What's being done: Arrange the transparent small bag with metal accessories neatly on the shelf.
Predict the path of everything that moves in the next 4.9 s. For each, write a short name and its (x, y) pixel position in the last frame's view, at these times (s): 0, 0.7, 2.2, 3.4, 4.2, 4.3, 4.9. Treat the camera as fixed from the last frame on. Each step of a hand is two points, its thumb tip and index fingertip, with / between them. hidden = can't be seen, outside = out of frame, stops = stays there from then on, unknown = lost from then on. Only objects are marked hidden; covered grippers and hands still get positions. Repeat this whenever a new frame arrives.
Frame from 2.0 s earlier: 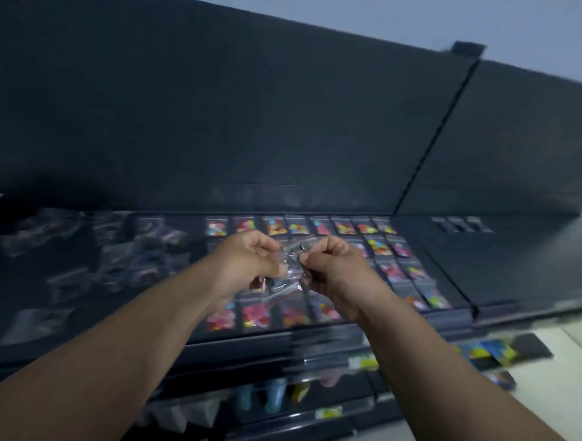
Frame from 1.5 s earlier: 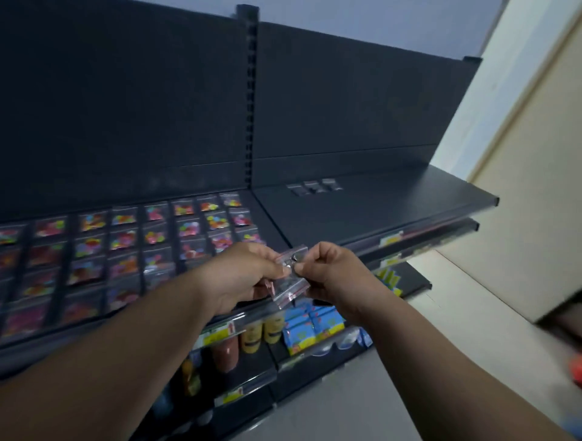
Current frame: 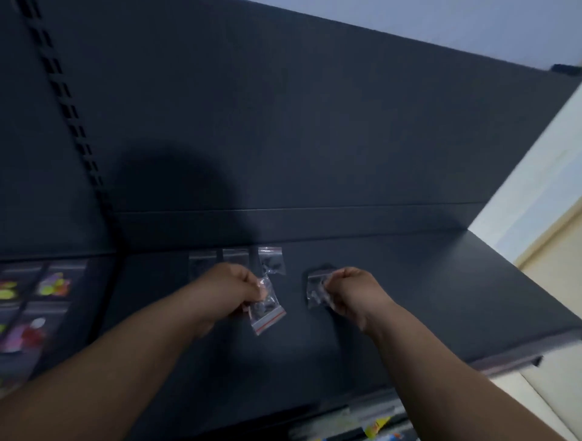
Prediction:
small clear bag of metal accessories: (317, 287) (299, 261) (302, 256) stops
small clear bag of metal accessories: hidden hidden (340, 274) (327, 254) stops
small clear bag of metal accessories: (266, 309) (311, 292) (353, 279) (340, 289) (381, 250) (387, 249) (386, 249)
left hand: (265, 293)/(262, 294) (276, 285)/(278, 284) (323, 280)/(323, 273) (308, 288)/(302, 277) (344, 256)/(341, 254) (351, 262)/(348, 257) (345, 276)/(340, 248)
right hand: (329, 292)/(328, 283) (307, 277)/(298, 253) (347, 251)/(336, 237) (333, 270)/(323, 250) (350, 262)/(355, 259) (356, 260)/(361, 257) (370, 257)/(360, 240)

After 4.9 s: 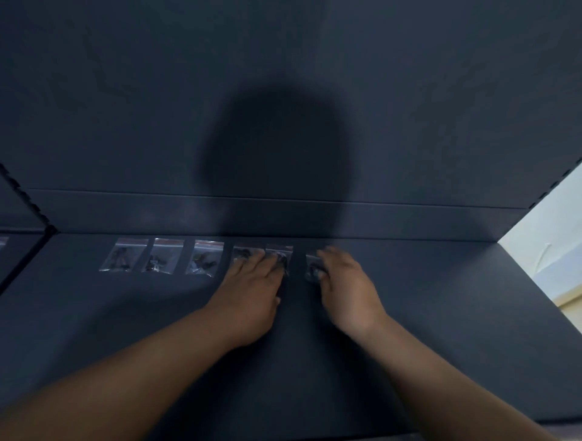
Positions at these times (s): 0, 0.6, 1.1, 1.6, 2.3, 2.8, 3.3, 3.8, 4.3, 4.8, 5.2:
left hand: (281, 290)/(286, 253) (300, 300)/(297, 261) (277, 290)/(271, 247) outside unknown
right hand: (322, 269)/(318, 244) (310, 287)/(314, 251) (286, 275)/(293, 241) outside/(8, 291) unknown

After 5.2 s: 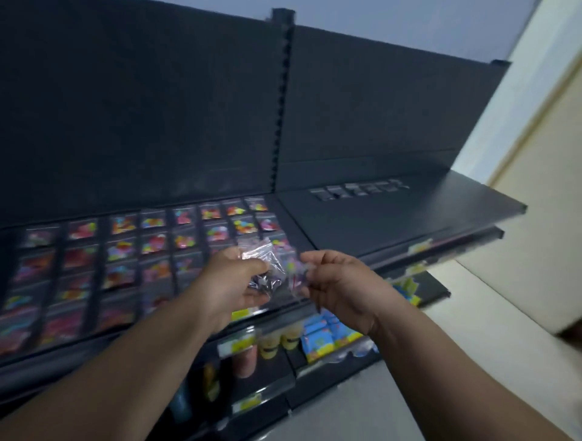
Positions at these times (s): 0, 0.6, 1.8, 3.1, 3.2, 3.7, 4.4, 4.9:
small clear bag of metal accessories: (298, 277) (427, 261) (339, 219) (335, 209) hidden hidden hidden hidden
small clear bag of metal accessories: (264, 266) (408, 247) (349, 183) (356, 175) (358, 175) (365, 176) (362, 179) (377, 175)
left hand: (269, 263)/(263, 253) (412, 249)/(407, 248) (334, 195)/(329, 195) (338, 188)/(336, 186) (342, 186)/(339, 185) (348, 191)/(350, 186) (344, 193)/(343, 189) (359, 191)/(360, 186)
right hand: (304, 275)/(298, 260) (439, 263)/(452, 266) (353, 204)/(346, 197) (349, 195)/(336, 194) (349, 184)/(345, 188) (358, 191)/(367, 189) (363, 207)/(348, 198) (366, 187)/(364, 190)

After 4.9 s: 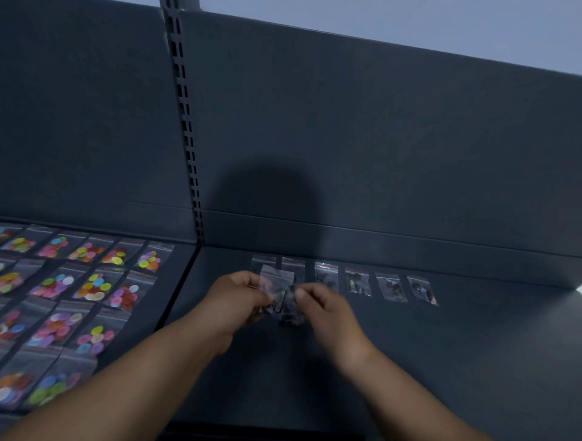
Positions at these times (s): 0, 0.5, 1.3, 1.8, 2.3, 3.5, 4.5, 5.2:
small clear bag of metal accessories: (278, 290) (334, 310) (331, 307) (330, 310) stops
left hand: (275, 297)/(275, 290) (303, 312)/(305, 297) (309, 330)/(312, 300) (299, 334)/(286, 290) outside outside outside outside
right hand: (294, 294)/(287, 297) (337, 307)/(342, 305) (338, 347)/(321, 307) (306, 337)/(297, 301) outside/(26, 390) outside outside outside

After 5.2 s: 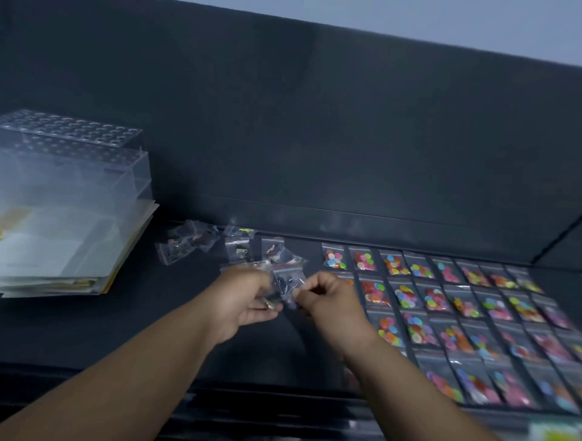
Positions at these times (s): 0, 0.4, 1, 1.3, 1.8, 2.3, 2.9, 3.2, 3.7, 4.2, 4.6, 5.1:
small clear bag of metal accessories: (282, 286) (419, 340) outside outside outside outside outside outside outside outside outside outside
left hand: (272, 284)/(280, 280) (410, 332)/(404, 322) outside outside outside outside outside outside outside outside outside outside
right hand: (291, 291)/(298, 296) (412, 341)/(427, 356) outside outside outside outside outside outside outside outside outside outside

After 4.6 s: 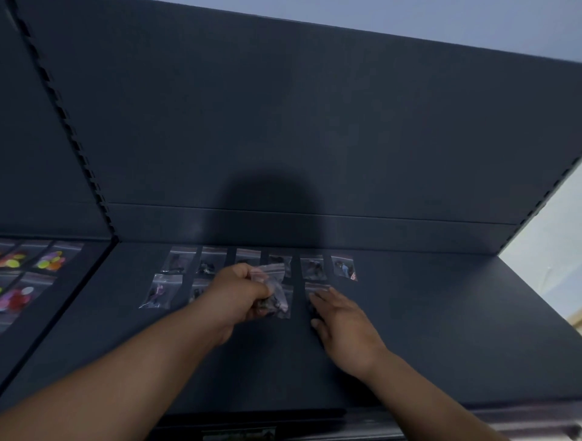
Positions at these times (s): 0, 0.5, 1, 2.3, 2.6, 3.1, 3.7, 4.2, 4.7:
small clear bag of metal accessories: (271, 286) (295, 277) (347, 293) (348, 289) (348, 292) (349, 299) hidden hidden hidden
left hand: (271, 288)/(271, 281) (295, 282)/(294, 274) (283, 309)/(294, 307) (297, 313)/(297, 282) (299, 314)/(297, 282) (259, 300)/(256, 262) outside unknown
right hand: (313, 317)/(307, 289) (305, 281)/(304, 269) (360, 295)/(362, 282) (327, 314)/(336, 288) (323, 304)/(329, 278) (276, 292)/(281, 263) outside unknown

